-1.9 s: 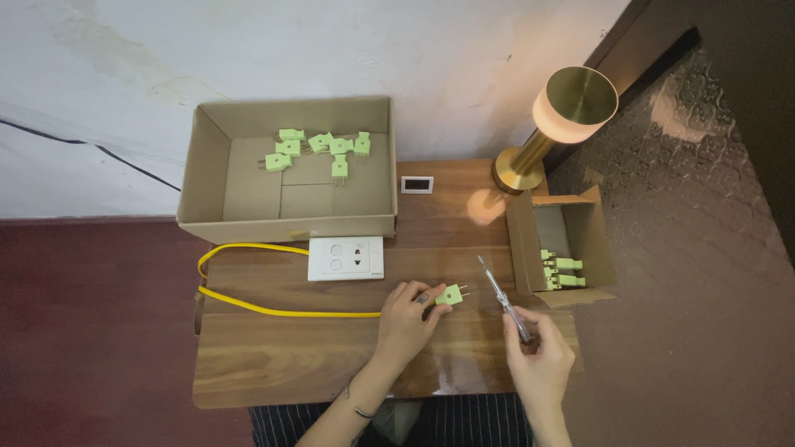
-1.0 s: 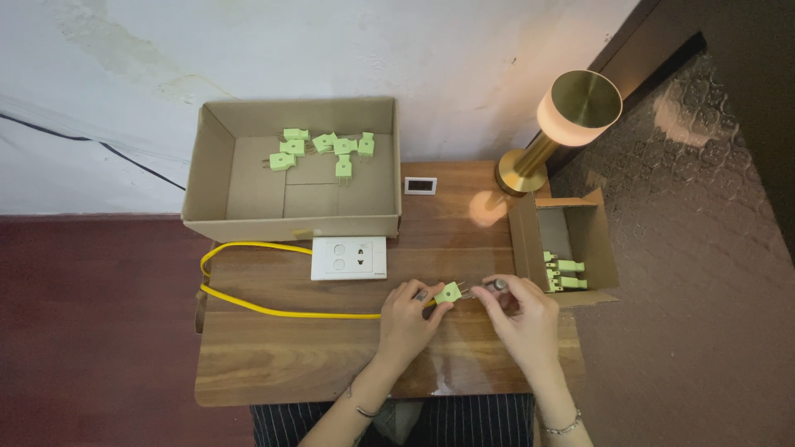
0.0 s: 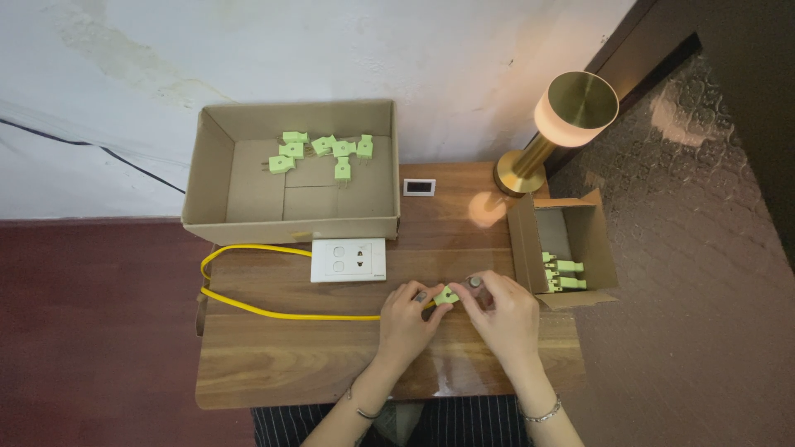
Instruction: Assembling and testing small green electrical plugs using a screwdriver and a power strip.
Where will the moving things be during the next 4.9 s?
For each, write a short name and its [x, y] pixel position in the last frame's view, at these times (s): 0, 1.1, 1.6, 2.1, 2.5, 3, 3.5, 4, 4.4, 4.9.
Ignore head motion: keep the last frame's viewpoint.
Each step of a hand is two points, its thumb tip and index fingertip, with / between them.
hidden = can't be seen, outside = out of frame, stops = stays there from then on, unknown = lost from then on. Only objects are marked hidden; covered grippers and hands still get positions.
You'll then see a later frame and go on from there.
right hand: [459, 286]/[471, 290] [453, 295]/[447, 291] [472, 292]/[464, 284] [465, 292]/[458, 275] [469, 297]/[450, 267] [451, 293]/[466, 278] [469, 287]/[454, 280] [463, 284]/[467, 277] [466, 289]/[452, 278] [455, 289]/[469, 278]

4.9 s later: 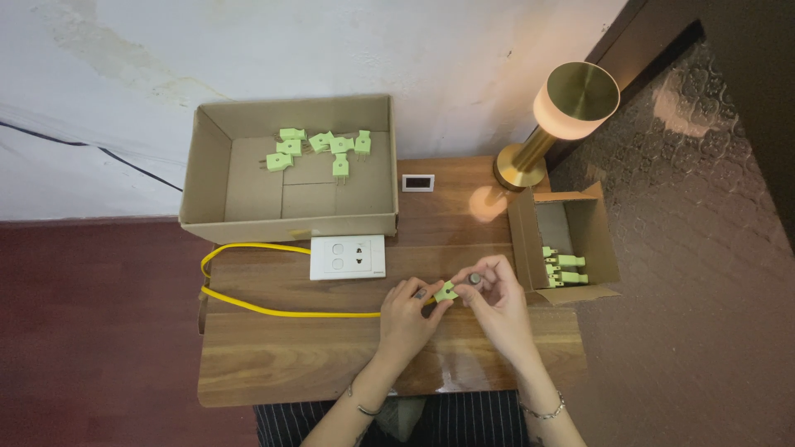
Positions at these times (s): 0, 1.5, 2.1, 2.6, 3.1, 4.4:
right hand: [455, 283]/[469, 272] [475, 274]/[460, 269] [458, 282]/[469, 261] [466, 277]/[466, 271] [467, 275]/[470, 270] [473, 283]/[462, 269]

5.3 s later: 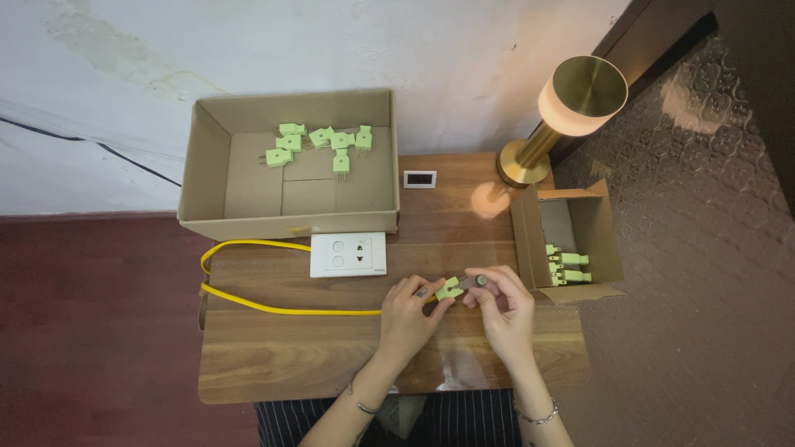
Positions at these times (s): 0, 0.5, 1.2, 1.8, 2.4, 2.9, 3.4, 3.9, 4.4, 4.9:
clear tester screwdriver: [470, 283] [477, 277] [473, 278] [470, 276] [475, 281] [476, 282] [479, 288] [476, 290] [487, 313] [524, 303]
right hand: [474, 283]/[469, 271] [481, 279]/[477, 264] [480, 277]/[470, 263] [479, 278]/[467, 263] [452, 285]/[466, 280] [480, 279]/[467, 265] [455, 288]/[466, 281] [475, 285]/[461, 271] [499, 322]/[484, 305] [517, 322]/[529, 327]

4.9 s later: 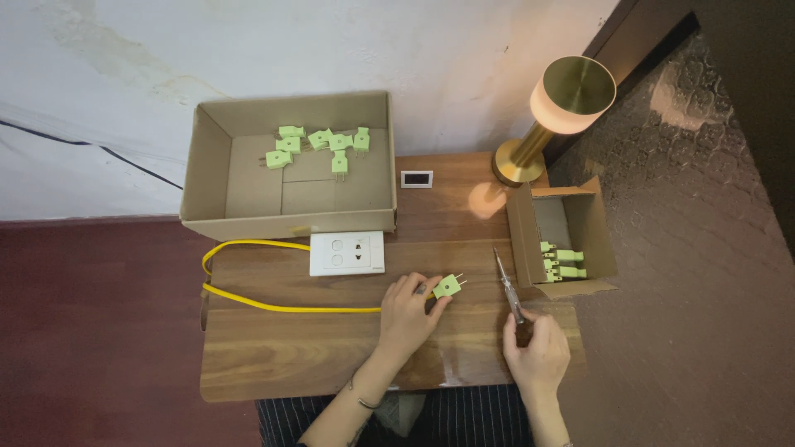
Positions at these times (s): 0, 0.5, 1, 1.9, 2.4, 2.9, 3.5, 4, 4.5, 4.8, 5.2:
clear tester screwdriver: [511, 291] [514, 289] [491, 258] stops
green plug body: [447, 287] [449, 292] [446, 302] stops
green plug cover: hidden hidden [446, 300] [445, 300] [445, 299] [444, 303] [456, 271] [453, 271] [449, 265] stops
left hand: [448, 297]/[439, 278] [451, 298]/[442, 283] [443, 308]/[439, 295] [416, 301]/[422, 302] stops
right hand: [513, 317]/[524, 322] [515, 318]/[527, 306] [462, 314]/[461, 294] [451, 307]/[445, 289] [454, 307]/[444, 289] [452, 310]/[443, 291] [461, 283]/[457, 260] [462, 281]/[453, 269] [459, 277]/[449, 264] [459, 278]/[452, 265] [472, 294]/[465, 288]

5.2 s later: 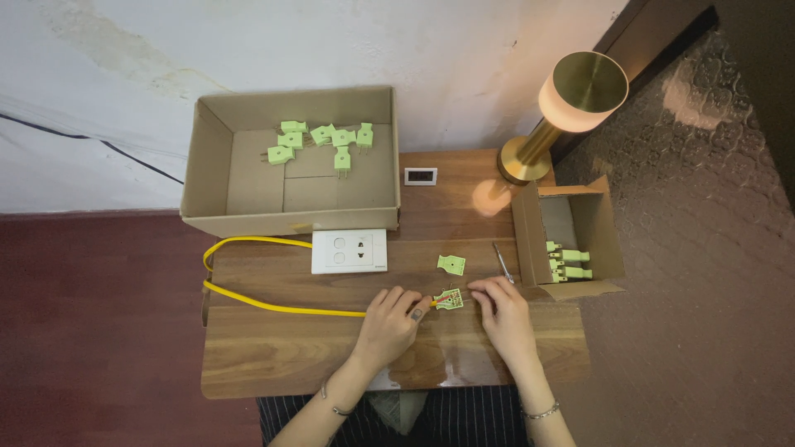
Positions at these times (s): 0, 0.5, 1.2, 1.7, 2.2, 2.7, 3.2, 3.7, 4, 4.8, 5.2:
yellow power cable: [221, 291] [221, 292] [220, 292] [221, 291] [219, 292] [220, 293] [220, 295] [214, 311] stops
left hand: [417, 301]/[429, 298] [418, 306]/[430, 302] [418, 306]/[429, 303] [418, 300]/[428, 299] [418, 301]/[428, 299] [419, 301]/[428, 299] [424, 305]/[427, 301] [375, 288]/[371, 295] [362, 282]/[356, 289] [442, 311]/[434, 293] [445, 309]/[443, 294]
right hand: [477, 293]/[470, 287] [471, 293]/[466, 292] [476, 285]/[473, 283] [472, 305]/[468, 296] [473, 303]/[469, 300] [478, 294]/[477, 285] [461, 308]/[460, 292] [461, 307]/[459, 293] [460, 307]/[458, 293] [477, 296]/[474, 287] [477, 293]/[474, 288]

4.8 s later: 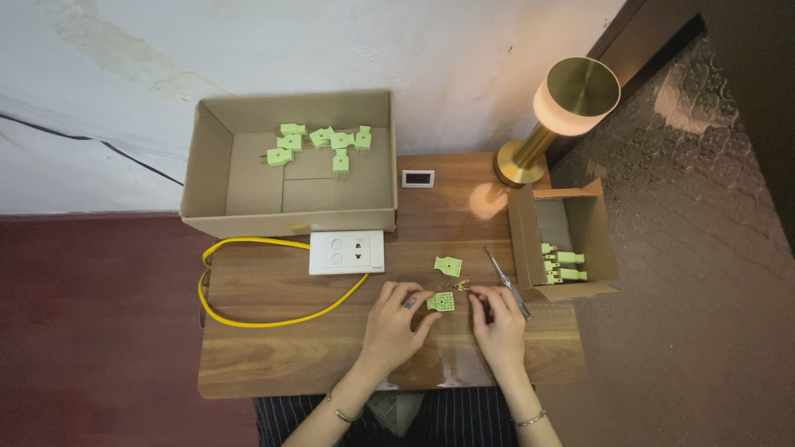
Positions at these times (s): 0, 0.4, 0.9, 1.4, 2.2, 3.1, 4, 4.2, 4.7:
brass plug prong: [462, 282] [462, 282] [462, 282] [462, 282] [461, 283] [455, 296] stops
brass plug prong: [463, 289] [464, 289] [457, 305] stops
right hand: [473, 298]/[471, 288] [474, 295]/[471, 289] [467, 307]/[460, 304] [462, 308]/[458, 306] [472, 290]/[468, 284] [467, 299]/[462, 295] [468, 301]/[458, 294] [465, 302]/[455, 299] [460, 277]/[459, 257]

